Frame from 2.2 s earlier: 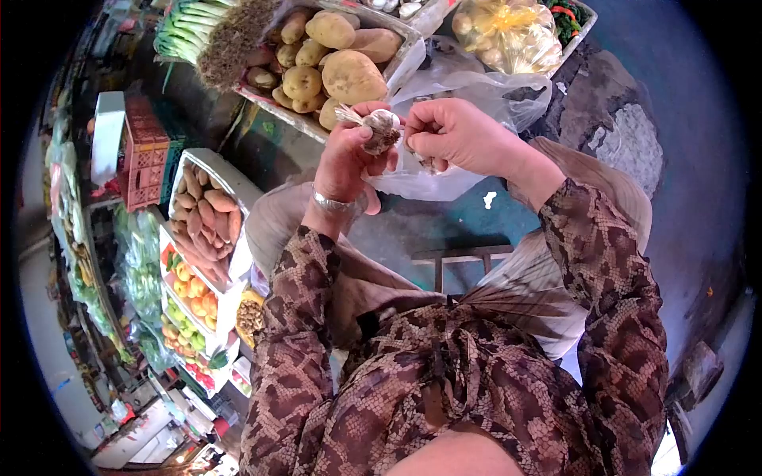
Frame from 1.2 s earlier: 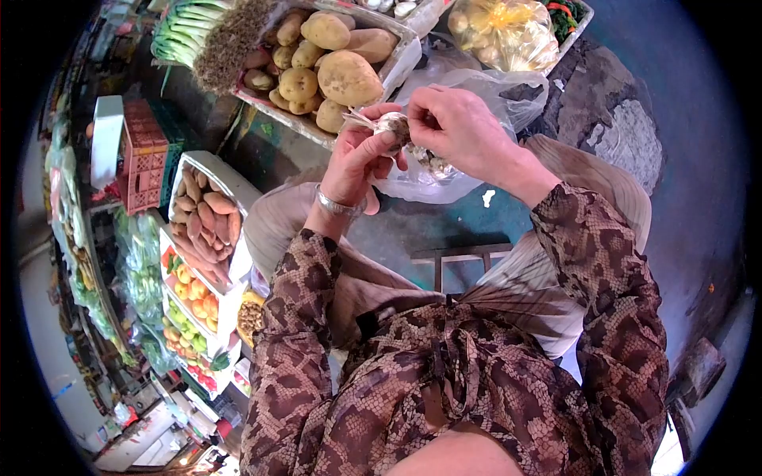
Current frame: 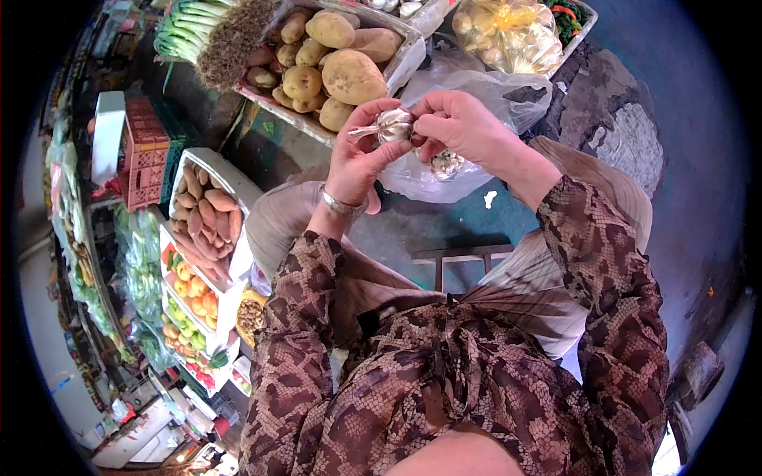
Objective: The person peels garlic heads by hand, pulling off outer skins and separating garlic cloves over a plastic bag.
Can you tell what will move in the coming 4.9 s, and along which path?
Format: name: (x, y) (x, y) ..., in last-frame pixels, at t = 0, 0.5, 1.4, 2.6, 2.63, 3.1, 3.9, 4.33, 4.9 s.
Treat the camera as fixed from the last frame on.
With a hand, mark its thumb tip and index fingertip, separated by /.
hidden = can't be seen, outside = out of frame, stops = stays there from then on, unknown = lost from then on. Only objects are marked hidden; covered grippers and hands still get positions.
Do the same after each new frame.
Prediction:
garlic head with exposed cloves and frayed stem: (394, 125) (397, 127) (392, 124) (408, 135) (408, 134) (408, 135) (409, 133) (406, 131) (414, 128)
left hand: (408, 147)/(397, 104) (411, 147)/(400, 105) (409, 141)/(397, 103) (424, 156)/(413, 112) (424, 156)/(414, 112) (424, 156)/(414, 112) (424, 154)/(412, 111) (422, 150)/(410, 109) (423, 157)/(409, 105)
right hand: (412, 127)/(410, 131) (415, 129)/(415, 133) (421, 128)/(417, 130) (427, 127)/(431, 131) (427, 126)/(432, 131) (427, 123)/(433, 132) (431, 122)/(435, 119) (431, 127)/(424, 112) (417, 139)/(413, 114)

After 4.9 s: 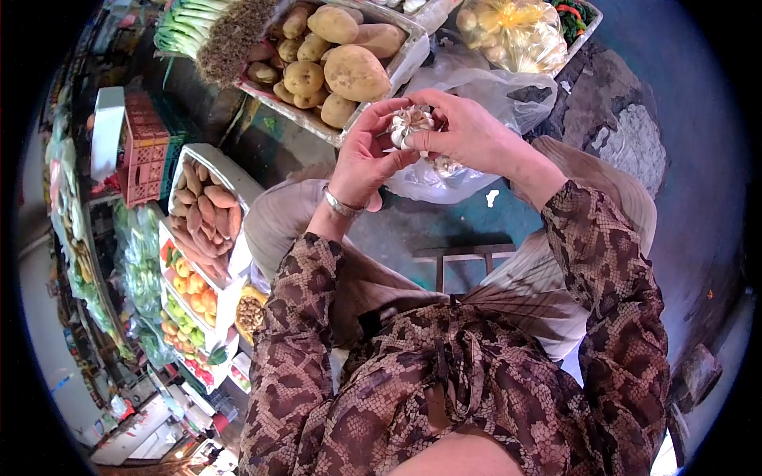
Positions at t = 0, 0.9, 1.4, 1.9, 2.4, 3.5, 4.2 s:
left hand: (419, 155)/(406, 102) (418, 155)/(405, 103) (412, 150)/(404, 106) (409, 145)/(403, 112) (408, 146)/(408, 130) (407, 145)/(410, 144) (403, 147)/(402, 149)
right hand: (413, 137)/(409, 112) (409, 120)/(410, 124) (412, 118)/(410, 124) (412, 118)/(410, 122) (415, 117)/(406, 119) (402, 125)/(406, 125) (401, 150)/(396, 131)

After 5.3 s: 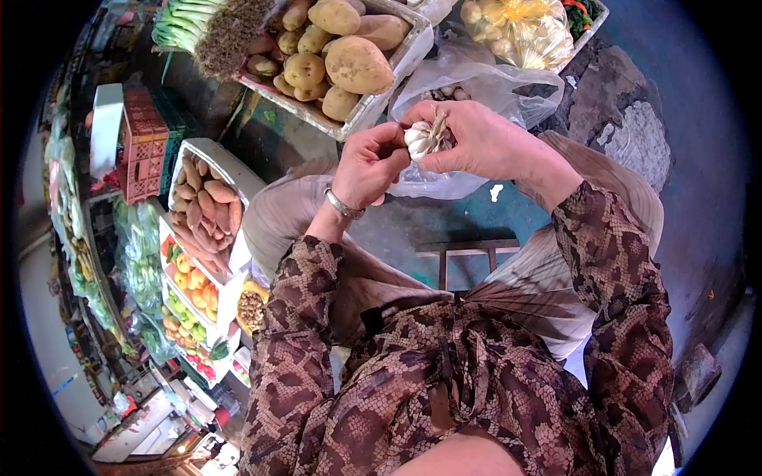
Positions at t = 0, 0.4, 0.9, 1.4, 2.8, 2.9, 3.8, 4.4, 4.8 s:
garlic head with exposed cloves and frayed stem: (426, 139) (425, 147) (431, 144) (440, 102) (434, 111) (432, 114) (425, 108) outside hidden
left hand: (410, 153)/(411, 153) (410, 155)/(416, 151) (411, 157)/(413, 153) (403, 135)/(404, 134) (414, 146)/(410, 144) (414, 143)/(411, 134) (390, 139)/(389, 139) (401, 139)/(403, 131) (405, 138)/(402, 138)
right hand: (426, 164)/(411, 130) (432, 167)/(416, 133) (441, 162)/(419, 128) (436, 122)/(428, 84) (436, 132)/(424, 91) (433, 136)/(418, 98) (414, 118)/(411, 104) (450, 20)/(438, 18) (444, 77)/(432, 75)

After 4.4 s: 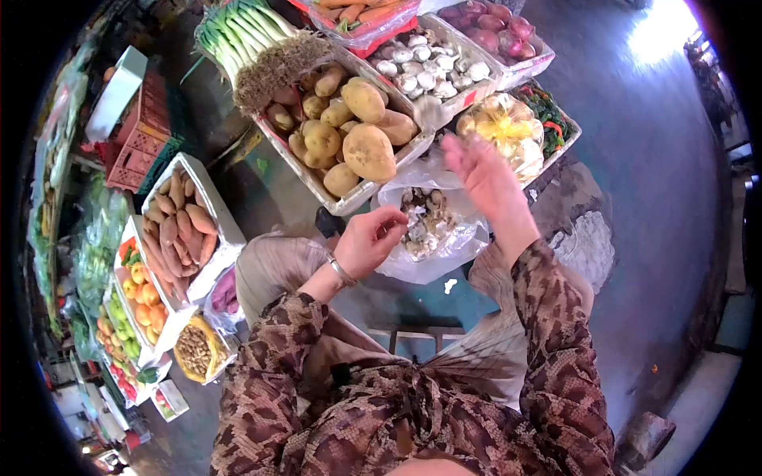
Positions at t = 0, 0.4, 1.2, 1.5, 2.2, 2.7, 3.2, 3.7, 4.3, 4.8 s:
left hand: (400, 229)/(403, 223) (404, 229)/(400, 228) (387, 227)/(390, 222) (393, 228)/(397, 221) (393, 232)/(401, 222) (391, 227)/(395, 218) (413, 240)/(418, 209) (424, 232)/(422, 197) stops
right hand: (464, 145)/(454, 140) (443, 186)/(432, 182) (442, 250)/(439, 245) (433, 218)/(432, 215) (438, 213)/(436, 212) (437, 203)/(447, 206) (434, 213)/(429, 210) (441, 205)/(439, 210) (435, 201)/(436, 202) (436, 202)/(438, 203)

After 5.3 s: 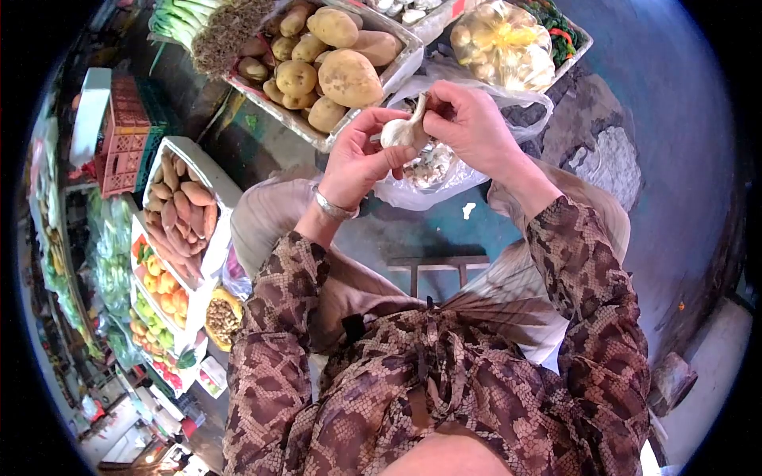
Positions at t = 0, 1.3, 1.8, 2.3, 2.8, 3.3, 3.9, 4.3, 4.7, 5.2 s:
left hand: (415, 150)/(408, 119) (384, 126)/(400, 118) (376, 115)/(413, 131) (401, 140)/(392, 110) (411, 163)/(410, 117) (400, 148)/(393, 112) (409, 145)/(399, 120) (402, 147)/(396, 112) (394, 147)/(387, 111) (406, 156)/(398, 120)
right hand: (428, 113)/(431, 114) (421, 120)/(421, 120) (415, 127)/(401, 120) (421, 112)/(409, 115) (431, 107)/(431, 110) (433, 140)/(439, 129) (418, 132)/(422, 124) (425, 122)/(434, 119) (435, 129)/(437, 119) (417, 127)/(415, 134)

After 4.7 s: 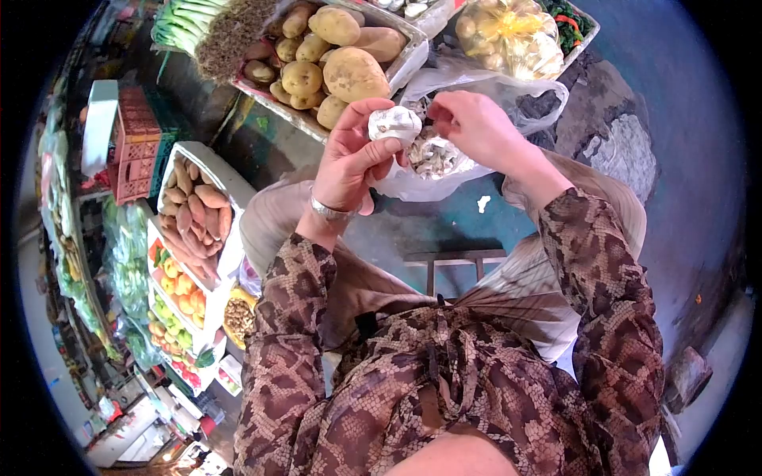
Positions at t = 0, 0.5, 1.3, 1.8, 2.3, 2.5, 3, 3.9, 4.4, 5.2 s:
left hand: (398, 143)/(390, 106) (411, 151)/(402, 116) (402, 139)/(394, 109) (413, 148)/(405, 119) (381, 119)/(385, 94) (388, 124)/(388, 92) (409, 136)/(404, 101) (393, 126)/(393, 89) (415, 139)/(402, 94) (407, 137)/(394, 100)
right hand: (442, 122)/(443, 112) (422, 122)/(420, 128) (423, 115)/(421, 121) (420, 122)/(427, 128) (445, 139)/(441, 127) (419, 126)/(422, 131) (426, 117)/(426, 126) (434, 131)/(426, 119) (421, 127)/(422, 133) (435, 122)/(433, 113)

